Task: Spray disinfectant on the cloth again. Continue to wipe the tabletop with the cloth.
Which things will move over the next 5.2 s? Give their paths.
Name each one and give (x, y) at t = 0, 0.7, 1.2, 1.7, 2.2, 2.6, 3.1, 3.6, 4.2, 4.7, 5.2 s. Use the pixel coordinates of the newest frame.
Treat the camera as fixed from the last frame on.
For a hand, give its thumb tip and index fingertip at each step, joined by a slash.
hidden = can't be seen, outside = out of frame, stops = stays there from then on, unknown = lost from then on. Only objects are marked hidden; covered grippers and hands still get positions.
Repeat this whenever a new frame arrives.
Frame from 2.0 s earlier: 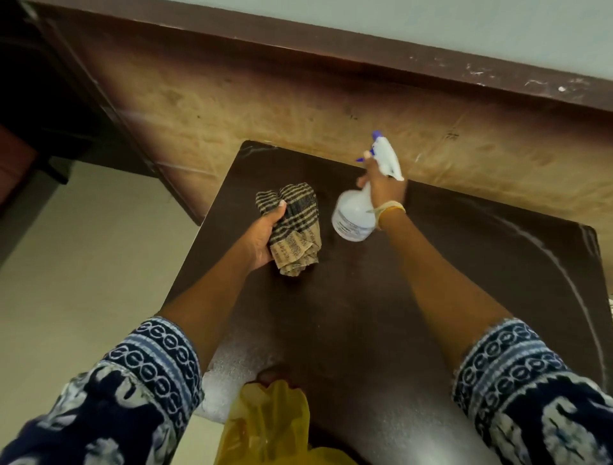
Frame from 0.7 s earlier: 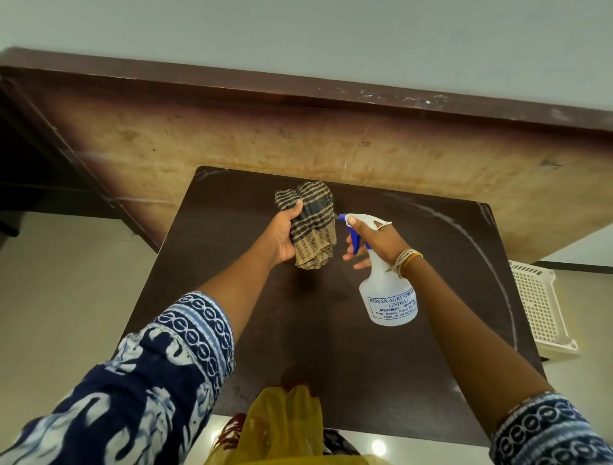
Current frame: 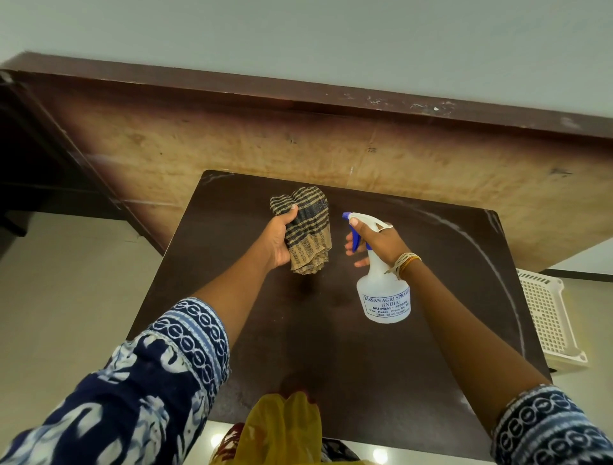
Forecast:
striped brown cloth: (307, 230) (266, 243) (282, 248) (362, 231) (338, 225) (307, 232) (314, 222) (444, 225) (389, 196) (380, 200) (501, 236)
white spray bottle with blue nozzle: (380, 276) (292, 193) (278, 192) stops
left hand: (299, 209)/(314, 217) (254, 225)/(267, 232) (270, 230)/(284, 235) (289, 255)/(291, 251) (273, 271)/(268, 252) (271, 270)/(267, 252) (271, 271)/(267, 252) (349, 251)/(343, 230) (360, 255)/(352, 234) (359, 254)/(352, 234) (362, 256)/(357, 235)
right hand: (353, 221)/(348, 228) (274, 165)/(284, 163) (281, 205)/(298, 207) (360, 223)/(365, 225) (333, 238)/(334, 221) (312, 245)/(309, 229) (304, 242)/(307, 225) (434, 231)/(446, 224) (385, 207)/(390, 195) (369, 212)/(375, 199) (491, 242)/(508, 238)

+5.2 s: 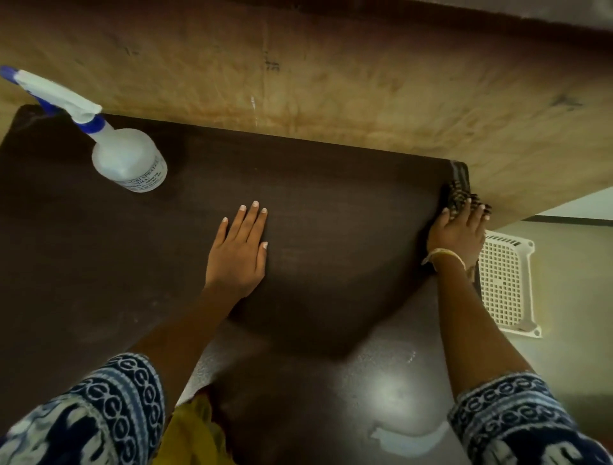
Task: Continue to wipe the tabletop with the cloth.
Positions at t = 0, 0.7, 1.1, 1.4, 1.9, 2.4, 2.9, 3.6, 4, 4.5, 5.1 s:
striped brown cloth: (464, 203) (462, 239) (283, 261) (423, 283) (306, 334) (477, 412) (379, 424) (149, 426) (329, 372) (99, 326) (275, 267)
left hand: (262, 241)/(257, 209) (247, 282)/(241, 252) (236, 309)/(230, 278) (247, 358)/(246, 322) (237, 403)/(235, 361) (241, 420)/(237, 378) (228, 456)/(229, 410) (99, 448)/(92, 401) (55, 422)/(43, 376) (48, 427)/(45, 376) (46, 425)/(45, 374)
right hand: (449, 213)/(473, 205) (440, 253)/(463, 241) (261, 295)/(276, 262) (400, 302)/(422, 281) (283, 370)/(302, 333) (450, 422)/(481, 408) (379, 459)/(399, 423) outside/(141, 416) (302, 378)/(336, 359) (110, 346)/(120, 307) (238, 281)/(268, 260)

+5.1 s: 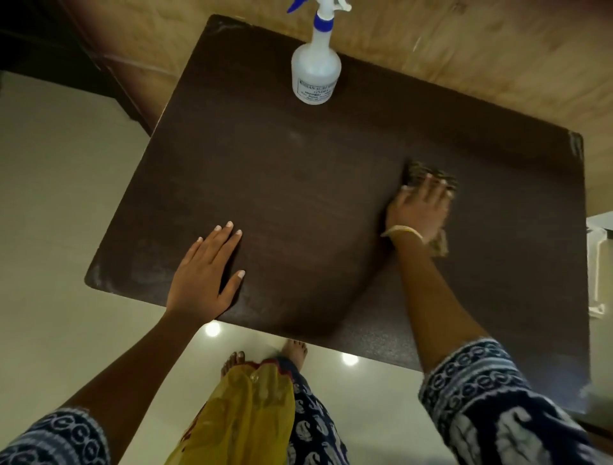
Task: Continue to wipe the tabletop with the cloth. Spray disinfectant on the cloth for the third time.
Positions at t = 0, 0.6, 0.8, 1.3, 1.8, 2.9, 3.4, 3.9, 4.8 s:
striped brown cloth: (429, 182) (438, 189) (495, 263) (188, 220) (348, 308) (205, 162) (244, 101) (216, 84) (198, 91)
white spray bottle with blue nozzle: (318, 58) (318, 58) (318, 58) (318, 58) (318, 58) (318, 58) (315, 57) (305, 114) (299, 179)
left hand: (242, 268)/(235, 232) (242, 270)/(235, 233) (241, 270)/(234, 234) (162, 331)/(166, 292) (151, 341)/(152, 297) (167, 118)/(196, 130) (231, 55)/(240, 80) (203, 42)/(222, 65) (172, 37)/(201, 62)
right hand: (393, 190)/(416, 179) (428, 209)/(446, 194) (470, 269)/(495, 262) (175, 248)/(181, 217) (314, 318)/(340, 301) (237, 127)/(234, 127) (298, 33)/(320, 25) (282, 23)/(279, 41) (238, 76)/(236, 110)

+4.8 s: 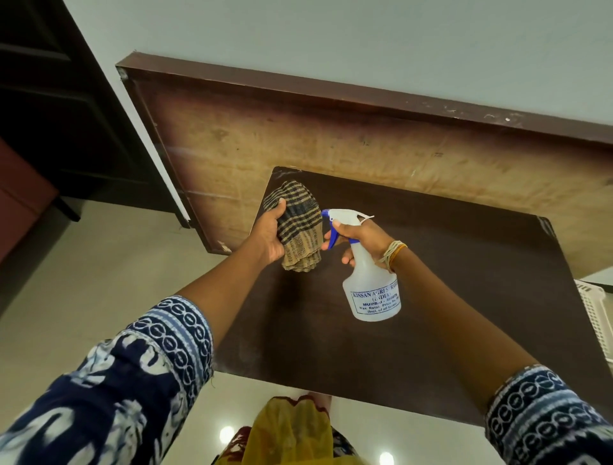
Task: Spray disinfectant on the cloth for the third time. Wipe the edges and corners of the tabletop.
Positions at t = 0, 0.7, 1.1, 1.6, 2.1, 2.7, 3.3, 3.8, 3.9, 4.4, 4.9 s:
striped brown cloth: (299, 226) (314, 229) (324, 236) (328, 248) (340, 299) (297, 397) (302, 363) (209, 347) (211, 366) (225, 370) (297, 387)
white spray bottle with blue nozzle: (367, 274) (383, 284) (384, 254) (390, 248) stops
left hand: (289, 202)/(300, 210) (306, 206)/(318, 213) (317, 212)/(328, 220) (325, 228)/(333, 237) (337, 290)/(340, 287) (295, 377)/(291, 368) (192, 349)/(200, 346) (189, 332)/(216, 347) (188, 332)/(214, 352) (200, 345)/(216, 354) (211, 352)/(215, 355)
right hand: (335, 222)/(329, 238) (355, 231)/(352, 241) (376, 224)/(380, 218) (384, 229)/(392, 224) (368, 282)/(364, 285) (306, 390)/(293, 380) (292, 368)/(296, 357) (198, 376)/(205, 349) (212, 394)/(210, 368) (220, 389)/(223, 375) (307, 406)/(308, 383)

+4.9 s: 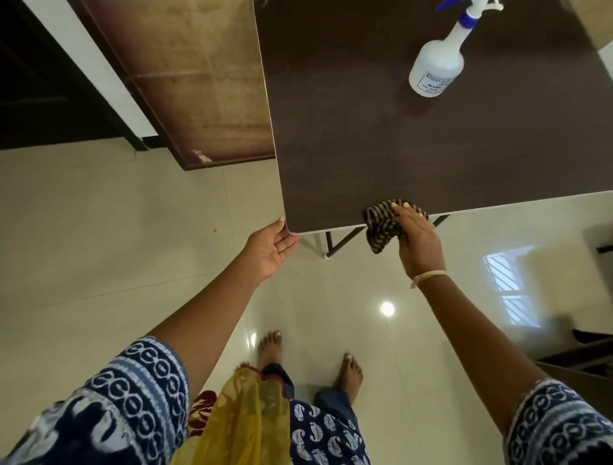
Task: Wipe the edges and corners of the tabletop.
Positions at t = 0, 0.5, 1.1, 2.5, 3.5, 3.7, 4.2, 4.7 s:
striped brown cloth: (386, 222) (349, 222) (288, 205) (268, 105) (260, 22) (255, 3) outside (258, 7)
left hand: (286, 220)/(292, 222) (289, 221)/(295, 224) (257, 232)/(292, 228) (285, 136)/(280, 138) (277, 93)/(277, 102) (275, 95)/(272, 96) (266, 39)/(250, 21) (268, 42)/(264, 46)
right hand: (403, 234)/(397, 214) (380, 226)/(365, 207) (299, 202)/(281, 188) (250, 99)/(269, 100) (252, 22)/(263, 22) (248, 3)/(259, 4) outside (253, 17)/(259, 14)

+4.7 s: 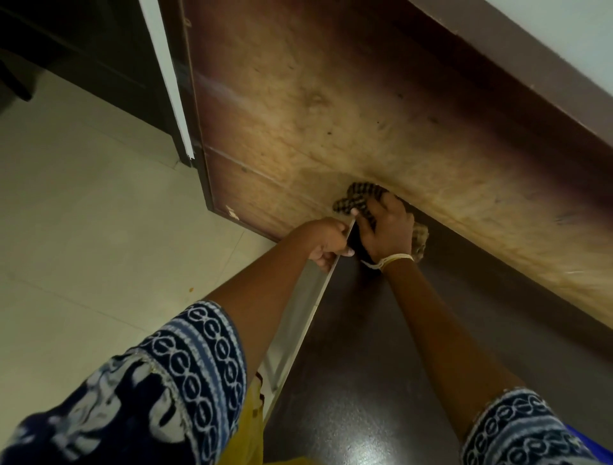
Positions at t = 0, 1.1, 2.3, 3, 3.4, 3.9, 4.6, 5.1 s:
striped brown cloth: (368, 203) (333, 210) (345, 239) (274, 407) outside outside outside outside
left hand: (352, 256)/(347, 239) (348, 265)/(341, 255) (292, 364)/(303, 380) outside outside outside outside outside
right hand: (356, 213)/(365, 204) (323, 208)/(346, 213) (337, 254)/(351, 238) (259, 438)/(281, 399) outside outside outside outside

